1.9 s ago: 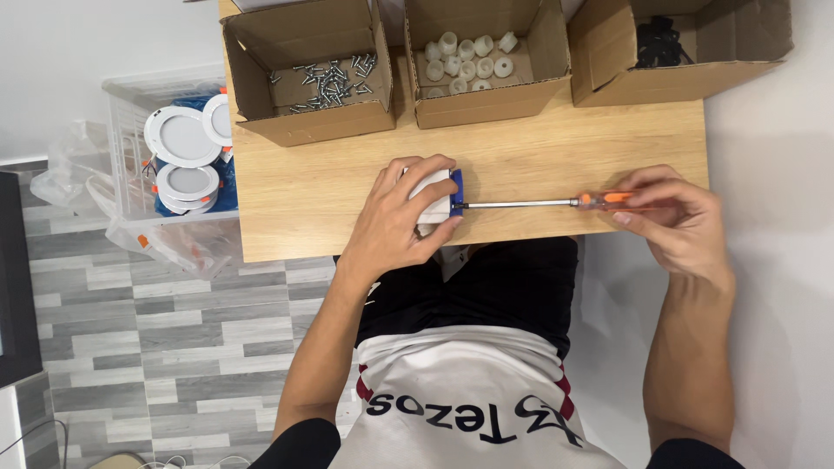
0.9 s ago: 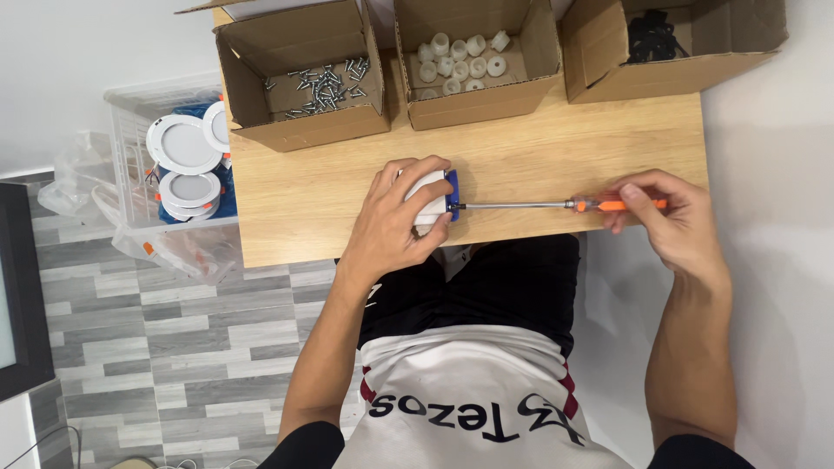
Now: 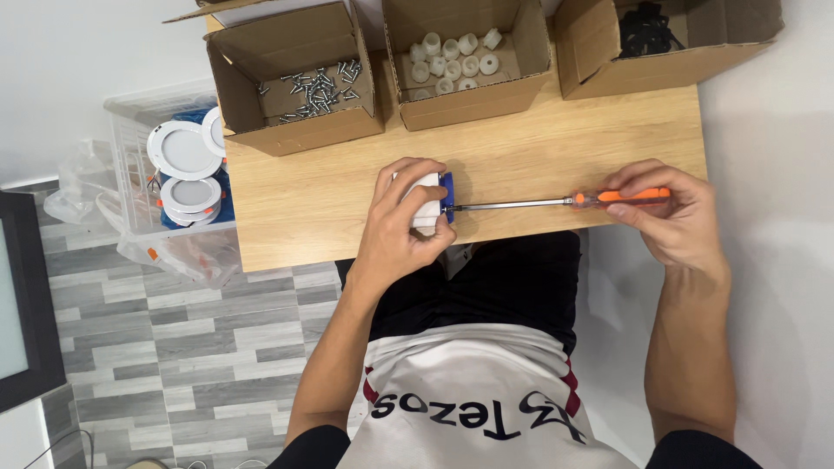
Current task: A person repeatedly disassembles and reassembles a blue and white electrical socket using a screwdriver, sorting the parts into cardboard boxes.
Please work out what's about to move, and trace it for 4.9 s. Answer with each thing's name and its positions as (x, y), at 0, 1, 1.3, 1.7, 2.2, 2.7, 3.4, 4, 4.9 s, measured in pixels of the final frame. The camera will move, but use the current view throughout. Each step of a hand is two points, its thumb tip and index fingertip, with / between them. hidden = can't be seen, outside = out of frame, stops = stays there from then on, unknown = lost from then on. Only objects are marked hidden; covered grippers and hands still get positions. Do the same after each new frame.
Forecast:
orange-handled screwdriver: (581, 201) (581, 202) (587, 203) (585, 205) (599, 202) (616, 199) (614, 224) (565, 237) (570, 277)
left hand: (439, 214)/(443, 197) (439, 216)/(445, 201) (441, 216)/(445, 201) (442, 215)/(446, 200) (454, 217)/(447, 197) (433, 189)/(440, 190) (395, 170)/(396, 167) (462, 274)/(459, 272) (466, 365)/(455, 366)
right hand: (610, 211)/(627, 197) (626, 187)/(614, 188) (621, 213)/(635, 198) (626, 196)/(622, 193) (633, 220)/(656, 211) (654, 216)/(680, 212) (644, 237)/(670, 230) (595, 248)/(615, 237) (609, 288)/(607, 251)

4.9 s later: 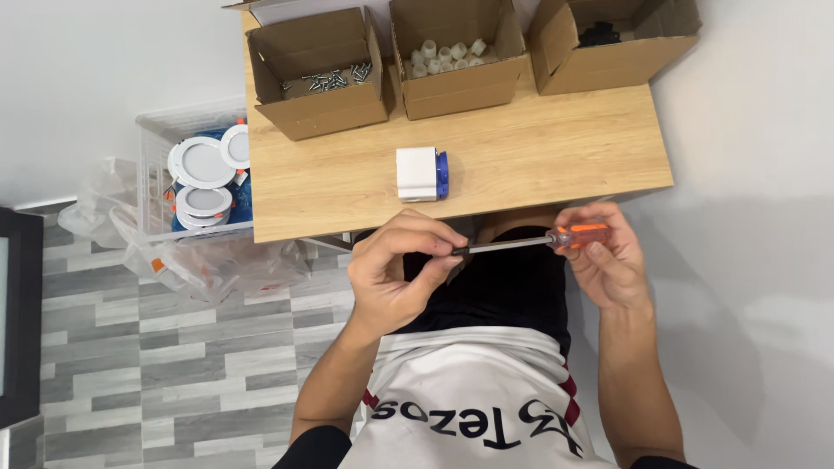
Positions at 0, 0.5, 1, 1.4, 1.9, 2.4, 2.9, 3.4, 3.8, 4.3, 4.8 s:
orange-handled screwdriver: (555, 238) (554, 249) (572, 205) (577, 198) (572, 214) (566, 218) (569, 219) (566, 227) (564, 225) (568, 212) (567, 216)
white socket housing: (416, 173) (416, 173) (415, 168) (420, 174) (423, 190) stops
blue socket cover with black core: (442, 175) (442, 175) (442, 168) (444, 171) (447, 189) stops
left hand: (461, 252)/(450, 249) (461, 263)/(449, 257) (446, 179)/(424, 129) (455, 190)/(435, 144) (454, 196)/(439, 180) (454, 200)/(446, 184) (452, 202)/(446, 186) (440, 200)/(447, 184) stops
right hand: (590, 244)/(586, 213) (589, 257)/(577, 238) (601, 225)/(610, 202) (614, 211)/(617, 198) (609, 224)/(612, 212) (603, 227)/(606, 214) (607, 227)/(608, 215) (615, 206)/(590, 243) (600, 223)/(589, 224) (594, 224)/(602, 222) (600, 223)/(599, 212)

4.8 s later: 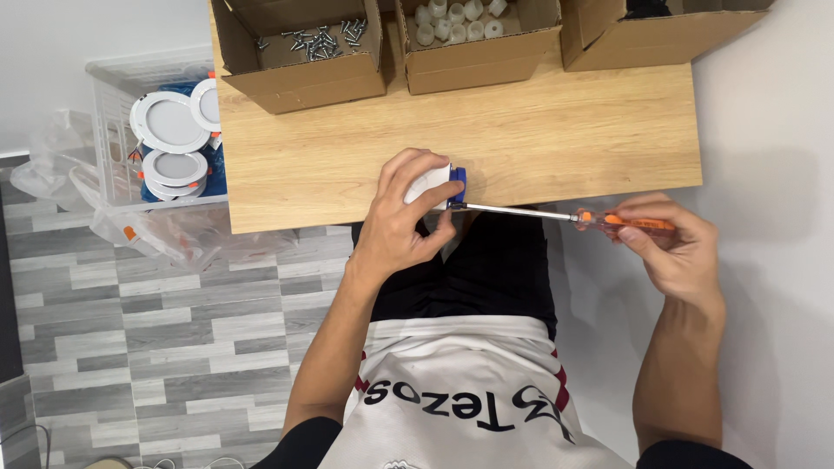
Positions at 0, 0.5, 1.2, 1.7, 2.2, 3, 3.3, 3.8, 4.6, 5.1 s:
right hand: (622, 231)/(622, 217) (625, 225)/(607, 207) (613, 243)/(626, 234) (622, 227)/(611, 221) (606, 240)/(615, 210) (623, 244)/(625, 230) (625, 245)/(627, 230) (630, 212)/(603, 231) (623, 222)/(607, 215) (621, 222)/(609, 206)

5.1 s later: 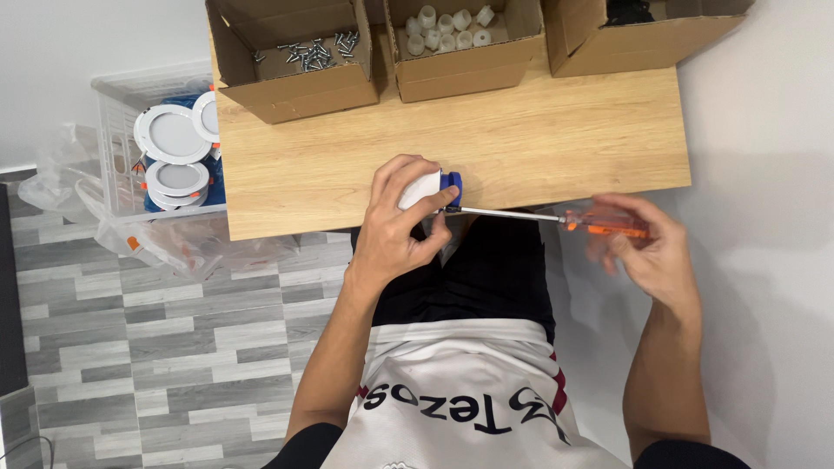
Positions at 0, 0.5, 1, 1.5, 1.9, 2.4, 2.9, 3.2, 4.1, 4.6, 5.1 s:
orange-handled screwdriver: (572, 220) (578, 222) (577, 224) (582, 215) (585, 220) (595, 227) (615, 225) (610, 212) (601, 204) (589, 209) (581, 210)
white socket housing: (421, 191) (420, 191) (420, 191) (419, 191) (419, 192) (421, 189) (417, 190) (417, 190) (426, 171) (427, 180) (428, 181)
blue socket cover with black core: (451, 190) (450, 190) (451, 190) (450, 191) (449, 191) (451, 192) (449, 196) (449, 196) (450, 168) (450, 179) (453, 181)
small silver screw: hidden hidden (444, 211) (446, 211) (449, 209) (452, 210) (392, 114) hidden hidden hidden hidden
left hand: (436, 207)/(454, 192) (437, 205)/(453, 192) (437, 206)/(452, 194) (436, 206)/(451, 193) (440, 204)/(449, 195) (443, 203)/(447, 203) (390, 122)/(386, 113) (331, 14)/(316, 32) (466, 191)/(447, 146) (461, 204)/(455, 174) (458, 202)/(459, 175)
right hand: (613, 223)/(600, 207) (609, 240)/(621, 227) (618, 217)/(611, 219) (617, 228)/(638, 207) (626, 230)/(631, 222) (634, 245)/(653, 251) (652, 248)/(674, 255) (647, 236)/(669, 240) (666, 210)/(660, 204) (652, 214)/(650, 206) (643, 213)/(643, 207)

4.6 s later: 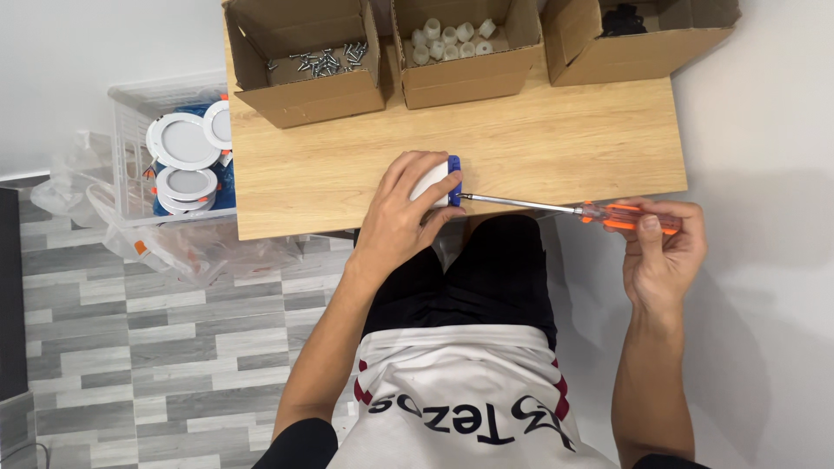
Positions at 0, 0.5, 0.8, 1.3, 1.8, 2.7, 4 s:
right hand: (648, 217)/(646, 210) (640, 215)/(640, 210) (632, 201)/(622, 207) (612, 211)/(621, 201) (621, 192)/(601, 191) (604, 213)/(615, 195) (611, 208)/(614, 195)

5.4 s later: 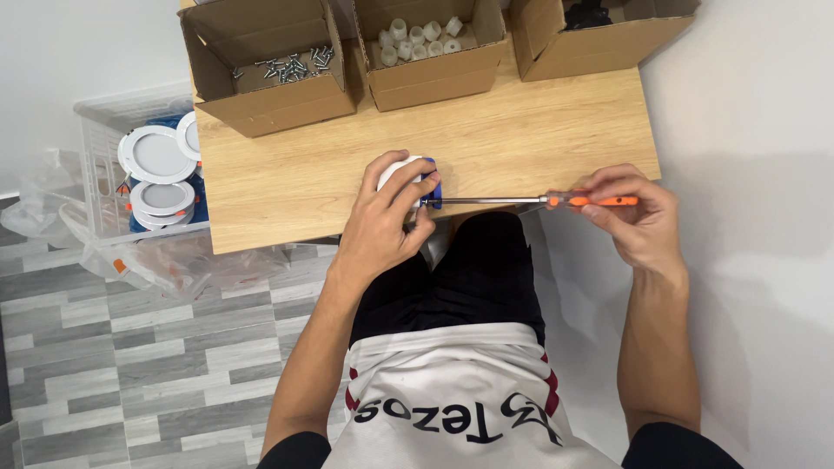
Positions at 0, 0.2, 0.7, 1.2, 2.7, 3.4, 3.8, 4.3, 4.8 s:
orange-handled screwdriver: (554, 199) (554, 198) (556, 199) (566, 197) (542, 162) (507, 146) stops
white socket housing: (404, 181) (404, 181) (404, 180) (403, 182) (399, 184) (400, 184) (397, 167) (364, 144) (368, 148)
blue socket cover with black core: (431, 184) (432, 183) (431, 183) (430, 184) (430, 178) (431, 179) (438, 173) (445, 176) (460, 174)
left hand: (421, 206)/(440, 179) (422, 206)/(440, 179) (423, 204)/(440, 181) (425, 198)/(436, 185) (304, 28)/(276, 38) (411, 154)/(422, 150) (391, 144)/(406, 142) (435, 160)/(442, 147) (436, 162)/(446, 155)
right hand: (580, 206)/(589, 195) (582, 205)/(594, 180) (583, 208)/(602, 192) (603, 203)/(617, 193) (572, 179)/(585, 171) (469, 197)/(476, 151) (432, 207)/(435, 142) (439, 206)/(450, 146) (444, 208)/(473, 148)

